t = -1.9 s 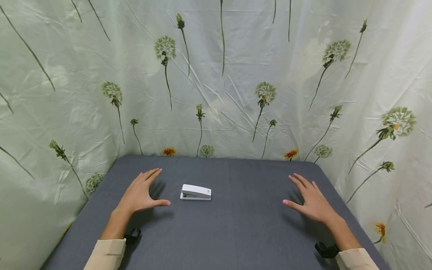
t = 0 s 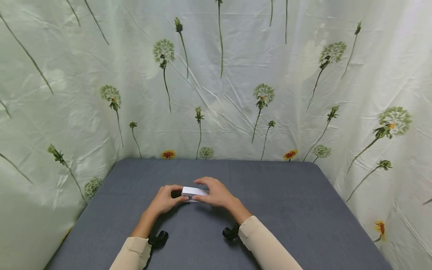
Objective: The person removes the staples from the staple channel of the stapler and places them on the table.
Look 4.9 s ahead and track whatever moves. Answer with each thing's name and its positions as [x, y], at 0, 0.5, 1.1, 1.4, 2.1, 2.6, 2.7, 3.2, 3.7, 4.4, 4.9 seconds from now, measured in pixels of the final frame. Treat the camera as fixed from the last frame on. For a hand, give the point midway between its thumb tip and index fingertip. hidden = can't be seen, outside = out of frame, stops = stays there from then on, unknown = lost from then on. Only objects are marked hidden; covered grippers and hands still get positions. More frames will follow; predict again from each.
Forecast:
white stapler: [194, 194] [191, 193] [192, 192] [193, 191] [201, 196] [202, 196] stops
right hand: [191, 190] [181, 194] [181, 192] [185, 189] [200, 182] [214, 183] [217, 184] [226, 187] [229, 192] [228, 192] [211, 191]

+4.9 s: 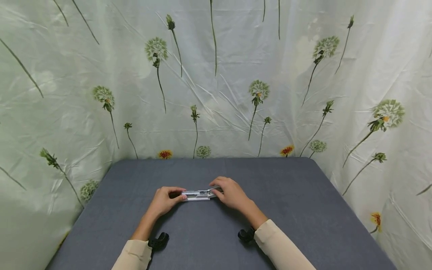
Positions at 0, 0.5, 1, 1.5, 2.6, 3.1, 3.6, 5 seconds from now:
silver strip of staples: hidden hidden hidden hidden [196, 191] [207, 186] [219, 183] [248, 190]
right hand: [208, 190] [197, 196] [197, 195] [195, 195] [196, 193] [207, 188] [219, 186] [249, 192]

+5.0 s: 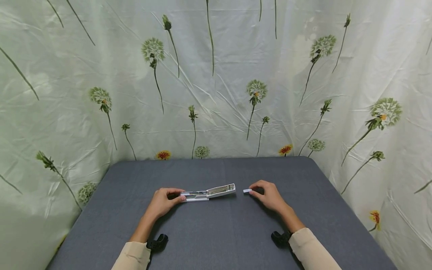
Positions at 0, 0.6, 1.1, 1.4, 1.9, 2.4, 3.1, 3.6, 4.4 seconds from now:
white stapler: [203, 195] [203, 195] [203, 195] [203, 195] [203, 195] [200, 196] [190, 196] stops
right hand: [248, 192] [249, 195] [249, 196] [249, 192] [229, 183] [199, 189] [188, 197] [186, 198] [184, 195]

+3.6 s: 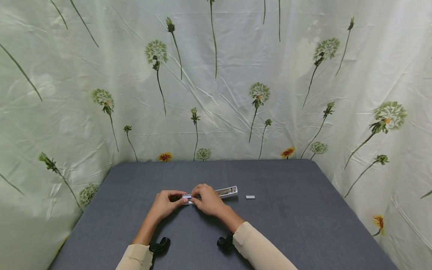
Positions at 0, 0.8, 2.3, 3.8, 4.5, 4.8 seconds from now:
white stapler: [190, 199] [190, 199] [202, 199] [205, 198] stops
silver strip of staples: hidden hidden [199, 190] [251, 181] [260, 188] [262, 193]
right hand: [188, 201] [186, 197] [199, 191] [252, 183] [262, 190] [263, 194]

